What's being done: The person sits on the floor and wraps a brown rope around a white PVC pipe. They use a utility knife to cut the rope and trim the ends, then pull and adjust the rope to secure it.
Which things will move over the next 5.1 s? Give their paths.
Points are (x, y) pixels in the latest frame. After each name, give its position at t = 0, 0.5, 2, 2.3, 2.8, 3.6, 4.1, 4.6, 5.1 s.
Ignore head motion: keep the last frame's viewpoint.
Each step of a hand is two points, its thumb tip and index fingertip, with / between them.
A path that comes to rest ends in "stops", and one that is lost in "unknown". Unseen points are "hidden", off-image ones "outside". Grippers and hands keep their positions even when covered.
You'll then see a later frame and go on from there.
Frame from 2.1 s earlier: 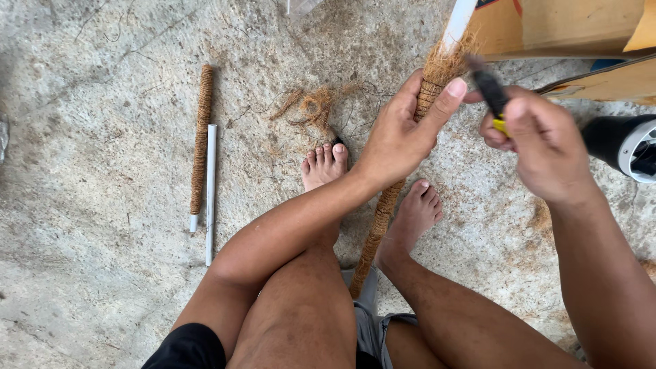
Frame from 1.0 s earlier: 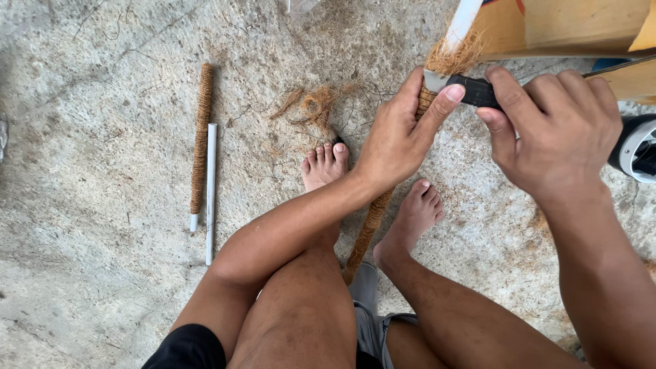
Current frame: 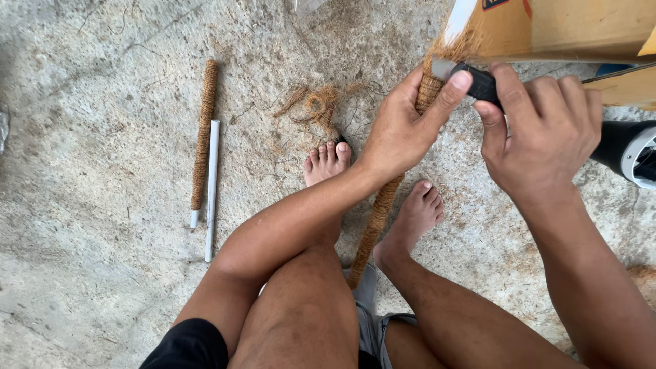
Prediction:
long white PVC pipe wrapped in brown coir rope: (412, 128) (412, 127) (425, 134) (431, 135) (420, 126) (425, 126) (426, 123) stops
black utility knife: (484, 86) (483, 88) (492, 96) (492, 95) (487, 91) (502, 90) (490, 99) (485, 103) (494, 92)
left hand: (462, 86)/(454, 88) (450, 89)/(451, 92) (456, 96)/(459, 95) (457, 104)/(464, 92) (458, 96)/(454, 92) (453, 94)/(455, 86) (461, 108)/(453, 87) (450, 91)/(450, 107) (448, 85)/(453, 90)
right hand: (484, 103)/(497, 74) (476, 101)/(500, 67) (489, 107)/(488, 84) (496, 108)/(507, 81) (488, 104)/(509, 74) (501, 107)/(508, 84) (489, 111)/(507, 82) (490, 119)/(498, 95) (494, 104)/(505, 81)

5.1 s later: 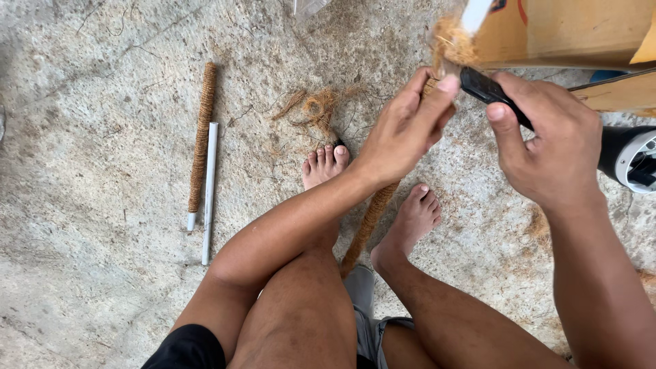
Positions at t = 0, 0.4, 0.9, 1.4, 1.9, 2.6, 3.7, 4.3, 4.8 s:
long white PVC pipe wrapped in brown coir rope: (418, 123) (417, 135) (463, 166) (530, 354) (461, 292) (451, 340) (467, 359) (472, 362) (469, 324)
black utility knife: (489, 92) (479, 107) (556, 187) outside outside outside outside outside outside
left hand: (443, 86)/(448, 91) (428, 93)/(434, 82) (489, 133)/(495, 128) outside (574, 278)/(577, 236) (594, 359)/(544, 290) outside/(598, 326) outside/(606, 306) outside/(585, 252)
right hand: (489, 104)/(499, 81) (476, 118)/(483, 95) (563, 214)/(575, 173) outside outside outside outside outside outside

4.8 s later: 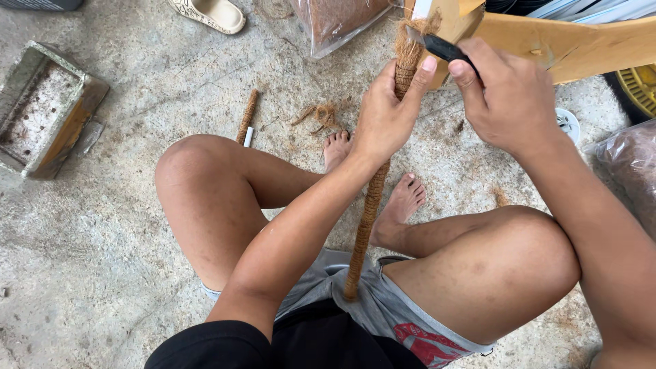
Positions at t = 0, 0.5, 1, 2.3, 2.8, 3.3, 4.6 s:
black utility knife: (447, 51) (449, 65) (457, 51) (453, 61) (454, 65) (475, 26) (470, 26)
left hand: (428, 64)/(420, 73) (420, 65)/(428, 66) (433, 57)/(426, 73) (436, 63)/(425, 82) (433, 65)/(430, 72) (431, 50)/(425, 72) (398, 58)/(412, 68)
right hand: (451, 66)/(463, 59) (456, 78)/(469, 65) (460, 65)/(482, 46) (456, 73)/(462, 65) (454, 77)/(474, 63) (478, 51)/(492, 41) (474, 40)/(473, 53)

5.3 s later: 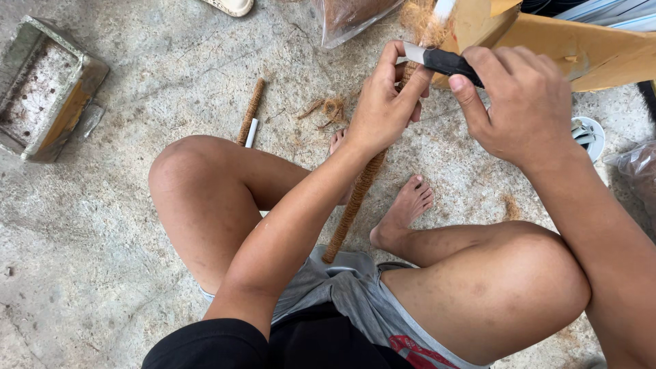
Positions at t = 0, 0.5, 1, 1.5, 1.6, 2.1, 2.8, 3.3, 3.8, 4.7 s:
long white PVC pipe wrapped in brown coir rope: (397, 113) (396, 115) (395, 104) (384, 50) (388, 44) (367, 56) (398, 126) (421, 73) (378, 78) (355, 90)
black utility knife: (451, 65) (483, 33) (492, 44) (415, 72) (427, 70) (430, 116) (452, 168) (462, 119) (411, 125) (404, 141)
left hand: (428, 65)/(418, 61) (429, 74)/(423, 74) (405, 58)/(408, 72) outside outside outside/(343, 3) (268, 28)/(268, 31) (352, 162)/(372, 132) (382, 54)/(374, 59) unknown
right hand: (456, 79)/(472, 67) (487, 63)/(506, 51) (450, 83)/(463, 63) (386, 113)/(397, 86) (399, 106)/(414, 89) (406, 135)/(422, 110) (430, 183)/(437, 168) (440, 131)/(457, 117) (396, 130)/(411, 121) (387, 147)/(407, 142)

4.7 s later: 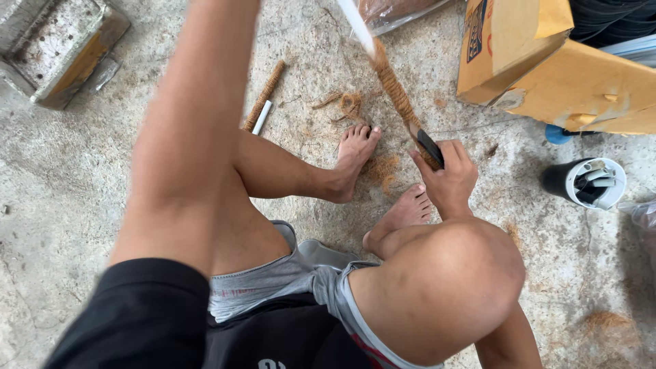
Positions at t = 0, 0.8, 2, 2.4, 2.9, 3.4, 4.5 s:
long white PVC pipe wrapped in brown coir rope: (390, 82) (398, 64) (380, 67) (385, 78) (389, 80) (407, 74) (420, 68)
black utility knife: (430, 149) (428, 136) (423, 119) (434, 139) (437, 144) (443, 148) (443, 148)
right hand: (411, 152)/(434, 151) (400, 133)/(425, 136) (421, 104)/(417, 93) (430, 133)/(435, 121) (425, 136)/(437, 121) (409, 90)/(400, 91) (423, 82)/(415, 95)

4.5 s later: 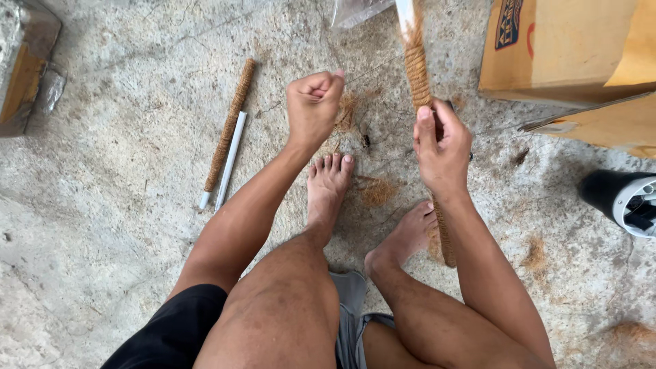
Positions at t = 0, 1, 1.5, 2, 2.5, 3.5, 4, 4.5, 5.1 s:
long white PVC pipe wrapped in brown coir rope: (418, 82) (396, 154) (396, 158) (422, 145) (441, 185) (412, 130) (441, 173) (440, 126) (442, 105)
loose tuft of brown coir fiber: (378, 191) (378, 191) (378, 191) (378, 191) (378, 191) (378, 191) (388, 219) (359, 158) (388, 137)
left hand: (340, 70)/(323, 105) (308, 47)/(294, 78) (300, 67)/(281, 94) (333, 118)/(322, 107) (449, 179)/(435, 126) (398, 93)/(392, 95) (383, 227)/(391, 213) (351, 166)/(356, 163) (372, 138)/(380, 122)
right hand: (423, 106)/(413, 114) (423, 151)/(421, 147) (433, 159)/(424, 162) (449, 165)/(450, 143) (488, 166)/(465, 153) (396, 147)/(394, 151) (428, 158)/(427, 167) (412, 166)/(420, 177) (388, 149)/(394, 150)

